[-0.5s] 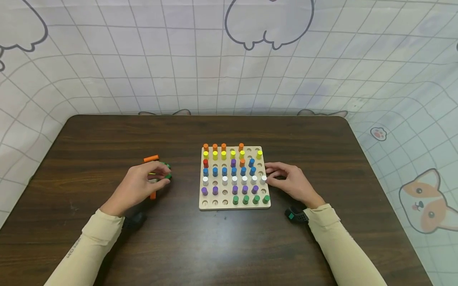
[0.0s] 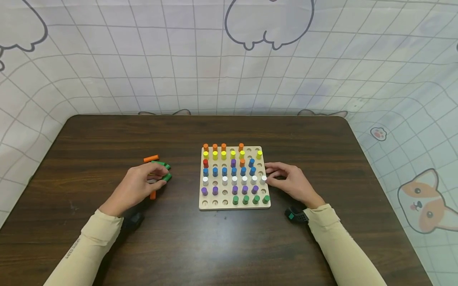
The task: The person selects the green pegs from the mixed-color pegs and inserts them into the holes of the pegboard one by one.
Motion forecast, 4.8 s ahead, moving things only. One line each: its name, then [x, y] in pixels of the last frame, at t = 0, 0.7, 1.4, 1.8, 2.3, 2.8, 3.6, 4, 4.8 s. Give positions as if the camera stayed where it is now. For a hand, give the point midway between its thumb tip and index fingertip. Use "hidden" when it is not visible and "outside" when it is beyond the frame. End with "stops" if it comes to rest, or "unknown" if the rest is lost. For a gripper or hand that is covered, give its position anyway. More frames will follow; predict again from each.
green peg: [167, 178] [171, 181] [172, 182] [172, 182] [172, 184] [172, 184] [177, 182] [183, 182] [197, 183]
left hand: [170, 179] [174, 181] [175, 181] [176, 182] [177, 183] [176, 184] [180, 181] [185, 181] [199, 184]

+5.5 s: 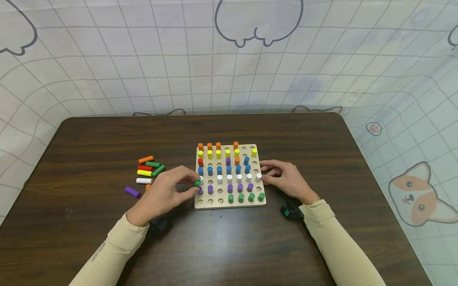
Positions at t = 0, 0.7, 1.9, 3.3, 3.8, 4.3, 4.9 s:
green peg: [198, 184] [206, 187] [217, 197] [220, 199] stops
left hand: [199, 185] [208, 189] [219, 197] stops

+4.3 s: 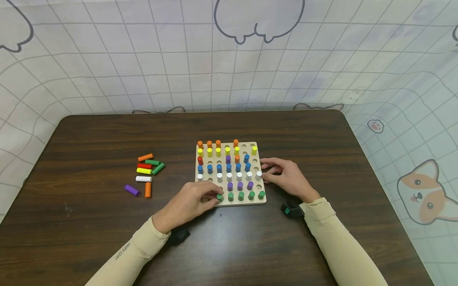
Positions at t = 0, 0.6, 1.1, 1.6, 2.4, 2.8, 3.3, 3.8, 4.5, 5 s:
green peg: [158, 168] [158, 168] [158, 168] [158, 168] [158, 168] [158, 168] [158, 168] [158, 168] [163, 170] [167, 171]
left hand: [221, 196] [218, 196] [210, 193] [199, 186] [178, 168] [172, 163] [166, 160] [164, 164] [166, 167] [172, 170]

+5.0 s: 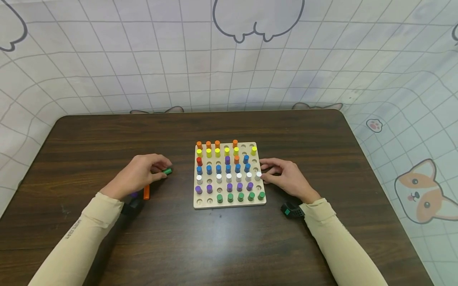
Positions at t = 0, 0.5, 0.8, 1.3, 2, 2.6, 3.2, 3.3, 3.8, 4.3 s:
green peg: [166, 172] [168, 172] [169, 172] [170, 172] [175, 169] [179, 170] [182, 172] [182, 172] [186, 179] [189, 183]
left hand: [170, 170] [172, 172] [173, 174] [174, 174] [178, 170] [182, 168] [184, 169] [184, 169] [188, 174] [191, 179]

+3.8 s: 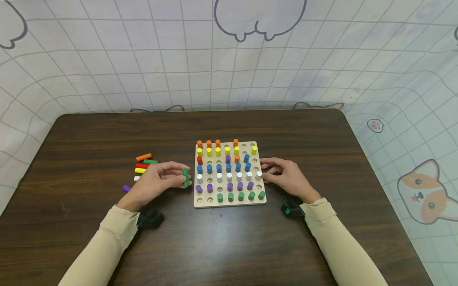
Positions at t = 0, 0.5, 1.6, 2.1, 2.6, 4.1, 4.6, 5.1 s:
green peg: [186, 178] [190, 182] [204, 196] [207, 199] stops
left hand: [189, 173] [191, 178] [204, 195] [208, 198] [210, 199] [212, 198] [210, 198] [208, 197]

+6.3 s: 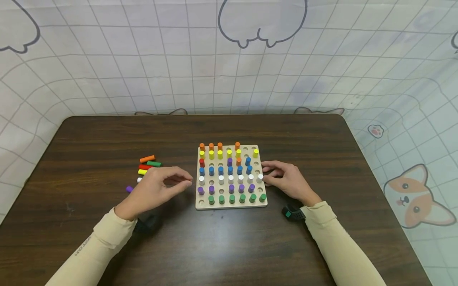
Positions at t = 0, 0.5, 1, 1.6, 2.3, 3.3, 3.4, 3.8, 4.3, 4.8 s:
green peg: [154, 164] [154, 164] [154, 164] [154, 164] [158, 164] [174, 161] [174, 160] [176, 160] [176, 162] [179, 164]
left hand: [191, 182] [173, 167] [164, 162] [159, 162] [161, 161] [176, 161] [177, 161] [179, 161] stops

